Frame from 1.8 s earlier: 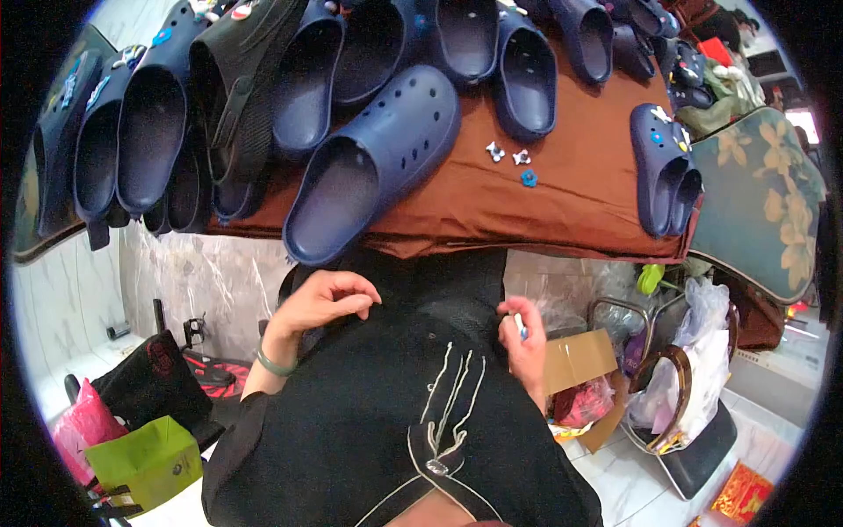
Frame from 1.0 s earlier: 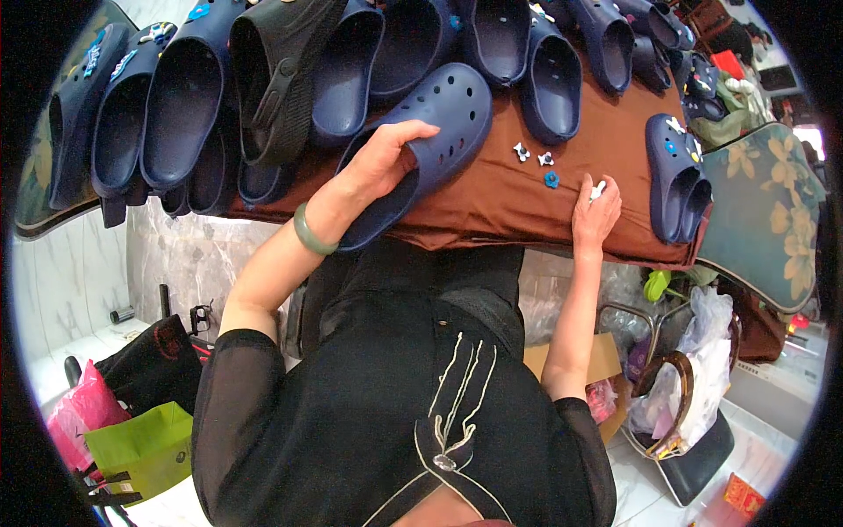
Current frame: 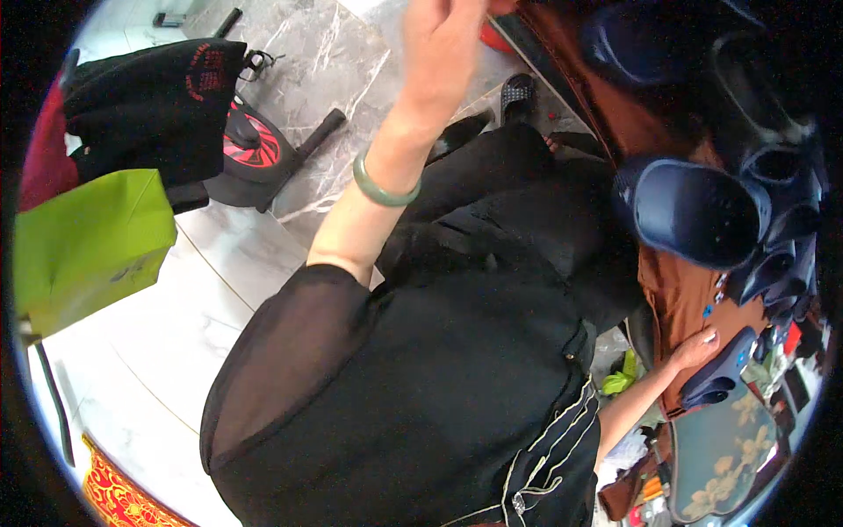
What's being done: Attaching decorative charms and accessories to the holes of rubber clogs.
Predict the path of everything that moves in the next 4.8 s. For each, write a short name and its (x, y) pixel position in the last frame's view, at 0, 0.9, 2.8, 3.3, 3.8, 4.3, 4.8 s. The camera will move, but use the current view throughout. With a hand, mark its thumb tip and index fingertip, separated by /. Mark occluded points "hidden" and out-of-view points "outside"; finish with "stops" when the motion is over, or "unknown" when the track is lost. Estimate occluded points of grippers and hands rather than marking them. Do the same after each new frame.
navy rubber clog: (692, 211) (692, 211) (692, 211) (692, 211) (705, 200) (679, 223) (673, 221)
white long-eared dog charm: (711, 336) hidden hidden (705, 336) (700, 334) (720, 310) (725, 319)
left hand: outside (507, 149)/(487, 137) (616, 296)/(633, 296) (618, 350)/(600, 341) (746, 237)/(737, 238) (711, 272)/(716, 261) (705, 275)/(713, 257)

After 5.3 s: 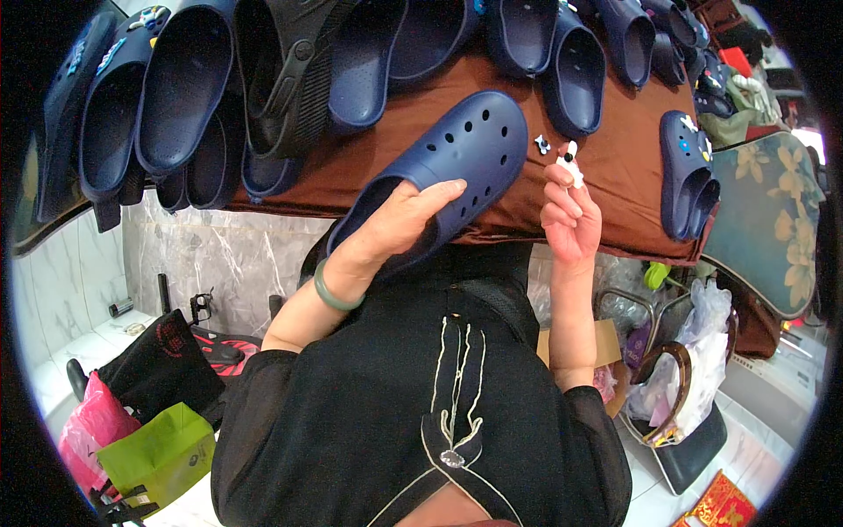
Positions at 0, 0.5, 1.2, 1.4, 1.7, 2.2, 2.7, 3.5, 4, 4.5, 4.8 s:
white long-eared dog charm: (572, 166) (527, 142) (498, 135) (499, 132) (505, 134) (505, 128) (517, 137) (507, 129) (560, 129) (489, 114) (484, 110)
right hand: (582, 184)/(564, 148) (524, 152)/(528, 123) (502, 144)/(500, 117) (499, 143)/(504, 117) (500, 155)/(514, 120) (516, 143)/(516, 118) (532, 141)/(525, 127) (520, 162)/(539, 131) (563, 133)/(554, 124) (511, 135)/(502, 104) (502, 129)/(495, 105)

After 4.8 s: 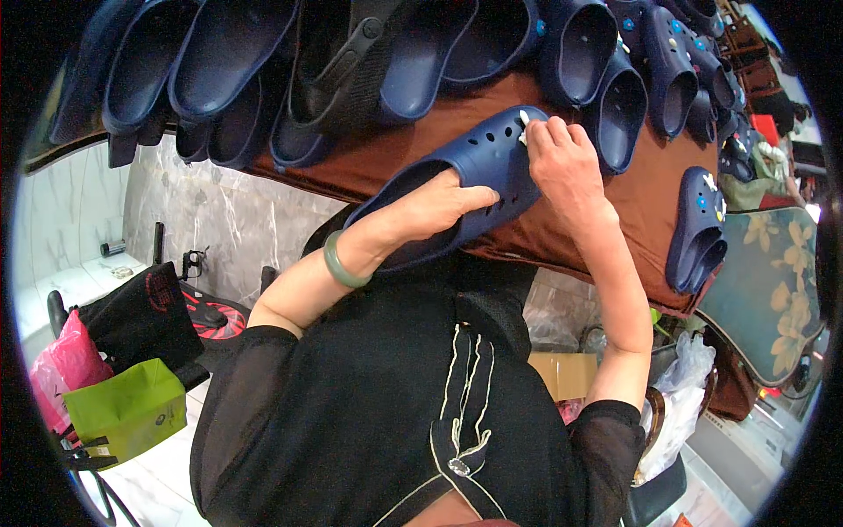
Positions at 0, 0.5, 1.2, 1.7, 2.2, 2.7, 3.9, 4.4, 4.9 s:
navy rubber clog: (461, 178) (459, 178) (467, 179) (467, 179) (458, 179) (461, 180) (469, 172) (477, 173) (470, 174)
white long-eared dog charm: (524, 129) (518, 121) (543, 123) (530, 129) (525, 123) hidden (525, 132) stops
left hand: (498, 199)/(514, 174) (502, 199)/(517, 178) (503, 203)/(515, 183) (499, 201)/(511, 185) (502, 199)/(515, 176) (501, 199)/(513, 182) (491, 192)/(502, 166) (480, 186)/(490, 166) (490, 190)/(499, 164)
right hand: (538, 151)/(537, 126) (546, 140)/(527, 113) (561, 138)/(551, 116) (547, 155)/(534, 121) (545, 137)/(533, 108) (551, 147)/(531, 110) (531, 163)/(543, 147) (589, 198)/(601, 191) (570, 211)/(578, 204)

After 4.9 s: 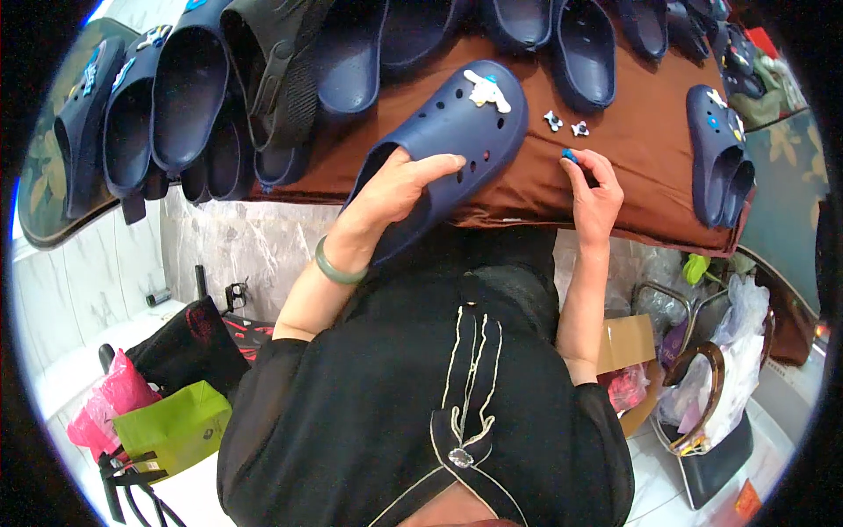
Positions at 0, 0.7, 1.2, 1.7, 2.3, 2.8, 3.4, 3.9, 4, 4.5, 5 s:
navy rubber clog: (437, 149) (419, 157) (421, 157) (437, 150) (428, 144) (426, 145) (427, 147) (441, 138) (436, 139) (434, 151) (438, 140)
white long-eared dog charm: (486, 91) hidden hidden (484, 90) (469, 73) (469, 75) (467, 76) (471, 72) (462, 75) (466, 87) (466, 64)
blue flower charm: (569, 155) (426, 102) (433, 110) (437, 104) (426, 94) (423, 96) (421, 96) (428, 93) (428, 96) (431, 110) (425, 93)
small white and blue charm: (580, 129) (580, 129) hidden hidden (560, 129) (483, 138) (478, 136) (483, 137) (480, 135) (475, 154) (486, 123)
small white and blue charm: (553, 120) (553, 120) (553, 120) (553, 120) (553, 120) (553, 120) (553, 120) (553, 120) (542, 117) (524, 127) (532, 151)
left hand: (460, 158)/(467, 131) (463, 155)/(465, 128) (468, 157)/(472, 128) (454, 153)/(456, 131) (448, 127)/(453, 116) (450, 137)/(456, 120) (453, 149)/(459, 132) (451, 150)/(457, 139) (446, 148)/(452, 133) (437, 165)/(435, 132) (437, 141)/(433, 165)
right hand: (567, 162)/(572, 152) (457, 105)/(449, 91) (480, 115)/(458, 108) (548, 116)/(547, 108) (564, 135)/(568, 128) (488, 152)/(491, 140) (487, 164)/(484, 143) (522, 140)/(525, 128) (542, 122)/(550, 114) (520, 138)/(531, 128) (537, 162)/(540, 150)

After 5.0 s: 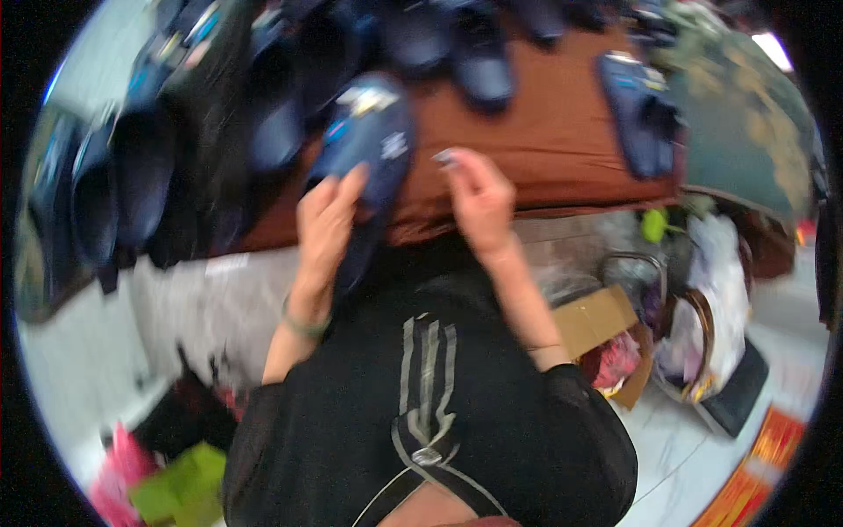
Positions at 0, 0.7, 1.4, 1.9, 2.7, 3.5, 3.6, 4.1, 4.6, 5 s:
navy rubber clog: (358, 171) (350, 175) (357, 170) (485, 120) (673, 118) (681, 127) (677, 129) (692, 98) (649, 57) outside
white long-eared dog charm: (367, 99) (369, 100) (364, 101) (489, 38) (677, 74) (687, 92) (688, 95) (691, 58) hidden hidden
blue flower charm: (335, 133) (336, 132) (333, 130) (469, 79) (679, 94) (687, 110) (688, 112) (695, 73) hidden hidden
small white and blue charm: (394, 145) (391, 148) (390, 149) (533, 95) hidden hidden hidden hidden hidden hidden
small white and blue charm: (444, 158) (385, 170) (377, 171) (532, 126) hidden hidden hidden hidden hidden hidden
left hand: (357, 172)/(360, 195) (366, 170)/(380, 190) (358, 171)/(369, 168) (502, 238)/(512, 221) (412, 164)/(416, 160) (410, 168)/(413, 163) (409, 170)/(413, 166) (413, 163)/(417, 158) (437, 164)/(441, 160) (405, 174)/(355, 122)
right hand: (451, 166)/(451, 156) (396, 184)/(390, 168) (383, 209)/(385, 170) (506, 184)/(530, 151) (688, 147)/(694, 147) (680, 167)/(682, 169) (682, 159)/(680, 167) (685, 115)/(697, 121) (659, 99)/(661, 104) outside

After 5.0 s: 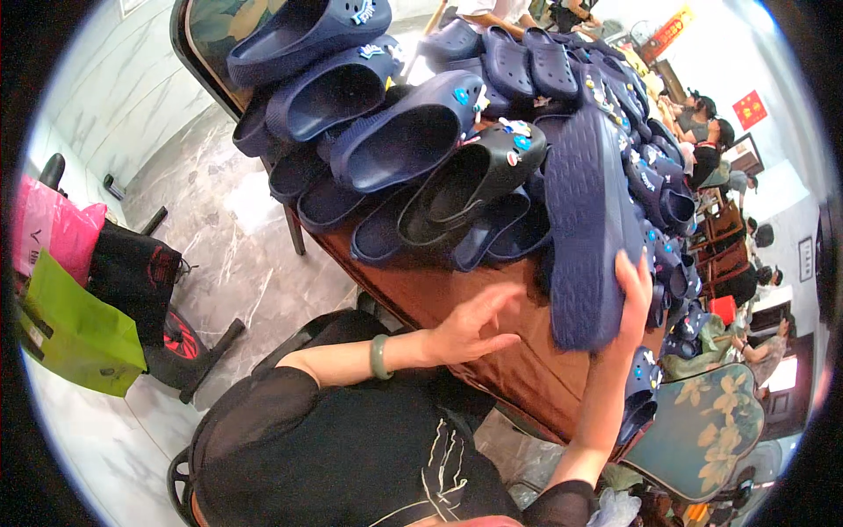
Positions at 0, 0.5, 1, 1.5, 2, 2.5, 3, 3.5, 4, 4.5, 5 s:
navy rubber clog: (590, 231) (514, 119) (492, 133) stops
navy rubber clog with charms: (640, 389) (640, 389) (640, 389) (593, 403) (569, 371) (538, 354) (537, 342) (553, 355) (551, 346) (538, 342) (542, 353)
white long-eared character charm: (649, 357) (649, 357) (649, 357) (624, 380) (592, 369) (556, 353) (548, 346) (577, 357) (583, 366) stops
left hand: (513, 343)/(522, 292) (455, 193)/(428, 133) (422, 202)/(421, 155) (471, 374)/(484, 335) (466, 347)/(490, 327) (516, 350)/(514, 353) (516, 361)/(526, 351) (511, 357)/(525, 347) (517, 349)/(526, 340) (524, 346)/(530, 341) (507, 335)/(513, 328)
right hand: (620, 258)/(619, 236) (453, 166)/(483, 128) (605, 393)/(631, 398) (551, 400)/(546, 412) (540, 391)/(548, 397) (538, 361)/(558, 339) (538, 350)/(548, 346) (571, 355)/(582, 352) (528, 365)/(551, 354) (516, 359)/(537, 342) (515, 341)/(526, 339)

